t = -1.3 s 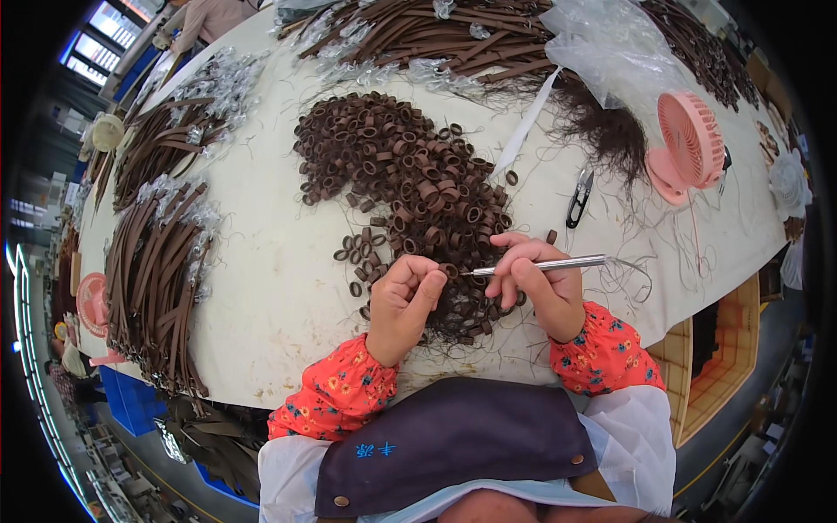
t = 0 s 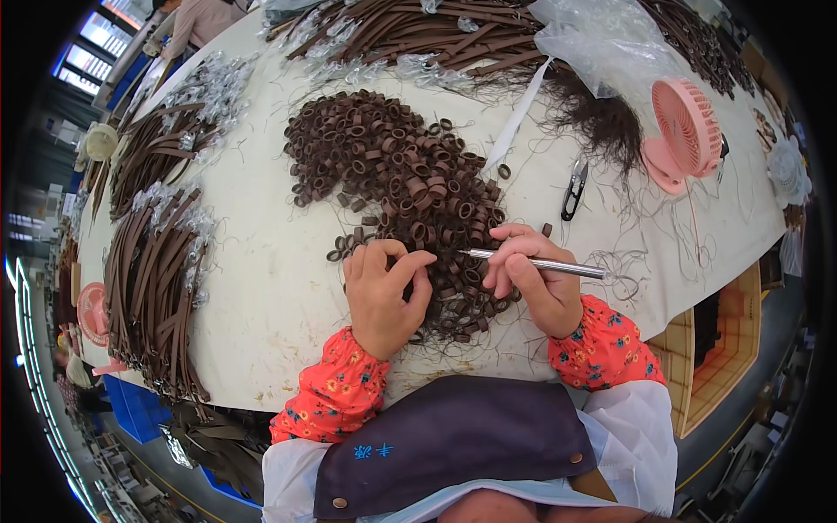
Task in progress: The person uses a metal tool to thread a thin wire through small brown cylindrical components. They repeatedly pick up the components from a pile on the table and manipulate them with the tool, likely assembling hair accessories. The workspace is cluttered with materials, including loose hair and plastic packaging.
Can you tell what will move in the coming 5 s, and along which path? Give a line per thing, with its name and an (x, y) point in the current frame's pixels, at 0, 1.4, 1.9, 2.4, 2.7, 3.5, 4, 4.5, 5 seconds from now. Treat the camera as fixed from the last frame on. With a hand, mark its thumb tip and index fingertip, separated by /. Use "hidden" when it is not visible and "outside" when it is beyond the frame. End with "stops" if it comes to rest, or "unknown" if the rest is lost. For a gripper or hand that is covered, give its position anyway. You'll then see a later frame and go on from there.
silver pen-shaped corded tool: (536, 263) (487, 275) (501, 276) (494, 285) (489, 291) (523, 260) (523, 266) (488, 287) (521, 263)
small brown leather loop: hidden (458, 278) (473, 275) (466, 290) (459, 290) (452, 290) stops
left hand: (419, 271)/(429, 261) (445, 284)/(444, 279) (433, 278)/(435, 257) (448, 292)/(454, 284) (445, 288)/(447, 281) (435, 282)/(438, 278) stops
right hand: (513, 261)/(495, 263) (464, 292)/(467, 260) (480, 282)/(480, 259) (476, 296)/(472, 277) (468, 295)/(469, 281) (501, 265)/(484, 274) (493, 273)/(482, 269) (467, 294)/(464, 267) (500, 267)/(481, 275)

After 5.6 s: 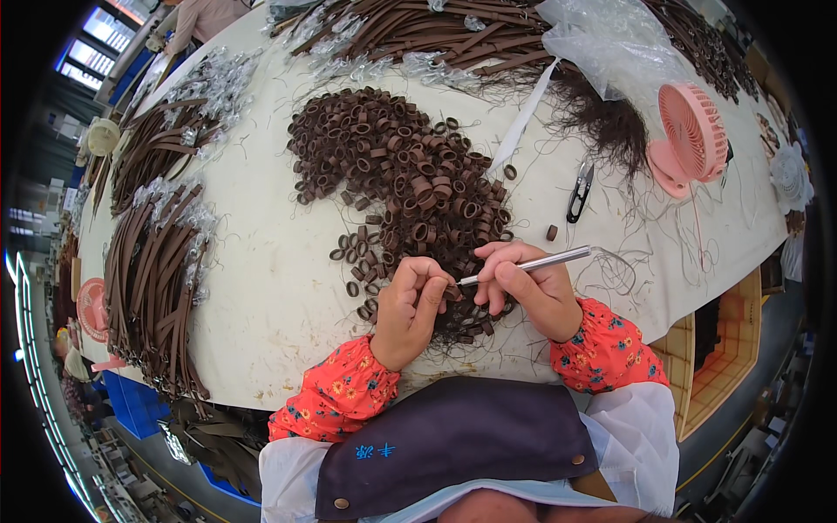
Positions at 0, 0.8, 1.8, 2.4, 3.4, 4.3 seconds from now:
silver pen-shaped corded tool: (526, 267) (506, 267) (522, 268) (518, 286) (510, 304) (537, 277)
small brown leather loop: (452, 293) (463, 278) (441, 268) (441, 268) (441, 268) hidden
left hand: (438, 279)/(438, 274) (451, 285)/(454, 273) (429, 264)/(433, 263) (429, 265)/(433, 263) (429, 265)/(432, 261) (416, 263)/(408, 256)
right hand: (504, 270)/(484, 278) (477, 282)/(474, 252) (504, 272)/(483, 267) (491, 291)/(477, 281) (478, 303)/(470, 293) (509, 276)/(496, 273)

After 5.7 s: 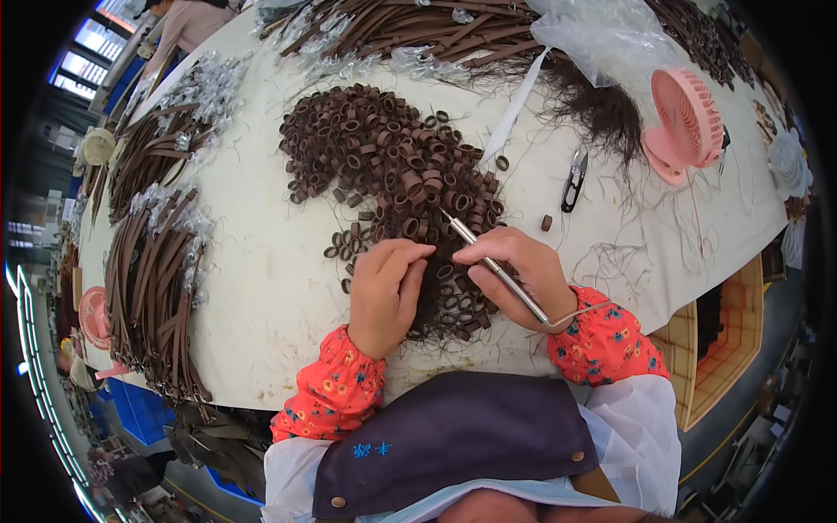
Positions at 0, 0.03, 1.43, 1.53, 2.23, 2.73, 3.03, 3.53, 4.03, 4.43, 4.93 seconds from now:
silver pen-shaped corded tool: (498, 269) (499, 268) (487, 284) (489, 283) (500, 274) (493, 290) (487, 303) (527, 253) (516, 265) (514, 266) (523, 264)
left hand: (423, 266)/(427, 257) (417, 262)/(421, 250) (448, 300)/(445, 285) (449, 299)/(448, 286) (452, 299)/(448, 264) (446, 290)/(449, 285) (440, 287)/(444, 282) (433, 287)/(435, 282) stops
right hand: (475, 272)/(469, 256) (477, 268)/(472, 252) (464, 298)/(458, 273) (467, 294)/(461, 269) (474, 286)/(474, 262) (471, 295)/(468, 284) (464, 299)/(462, 293) (515, 249)/(494, 263) (501, 265)/(483, 281) (499, 267)/(481, 282) (509, 263)/(491, 276)

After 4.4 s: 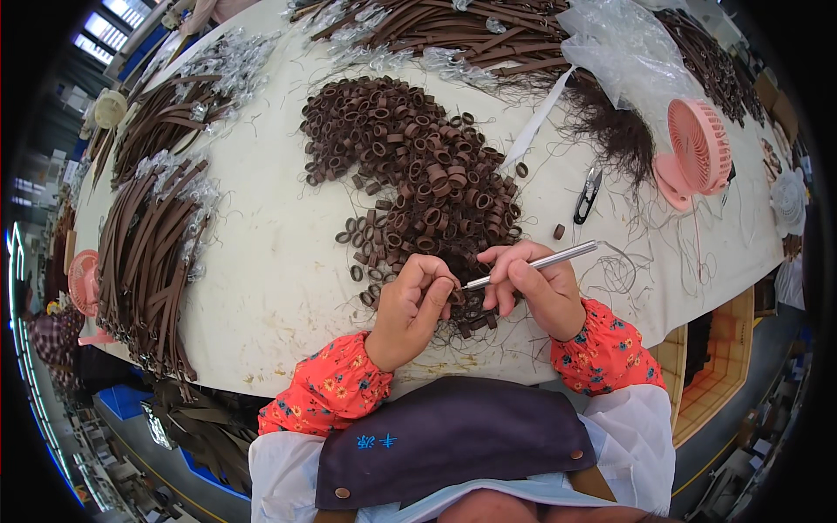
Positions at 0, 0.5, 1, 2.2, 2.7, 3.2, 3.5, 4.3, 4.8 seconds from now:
silver pen-shaped corded tool: (531, 265) (540, 264) (510, 278) (504, 282) (538, 272) (538, 272) (541, 270) (541, 267) (531, 272)
small brown leather loop: (456, 295) (456, 294) (473, 279) (464, 288) (460, 294) stops
right hand: (517, 264)/(497, 279) (527, 262)/(508, 273) (487, 287)/(489, 262) (484, 288)/(482, 266) (520, 275)/(498, 285) (517, 277)/(496, 286) (514, 278)/(499, 279) (520, 269)/(497, 272) (512, 275)/(491, 282)

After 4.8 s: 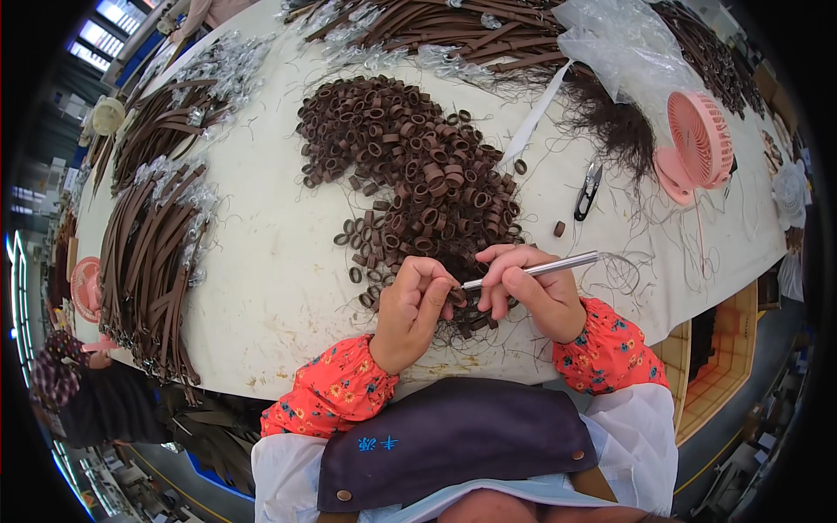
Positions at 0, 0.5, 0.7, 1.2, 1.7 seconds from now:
silver pen-shaped corded tool: (531, 272) (534, 273) (544, 260) (545, 286) (528, 290)
left hand: (442, 281)/(443, 278) (445, 280)/(446, 277) (441, 277)/(442, 274) (462, 269)/(451, 264) (477, 293)/(477, 291)
right hand: (511, 275)/(490, 282) (514, 276)/(493, 283) (526, 260)/(506, 262) (511, 272)/(510, 249) (502, 284)/(499, 273)

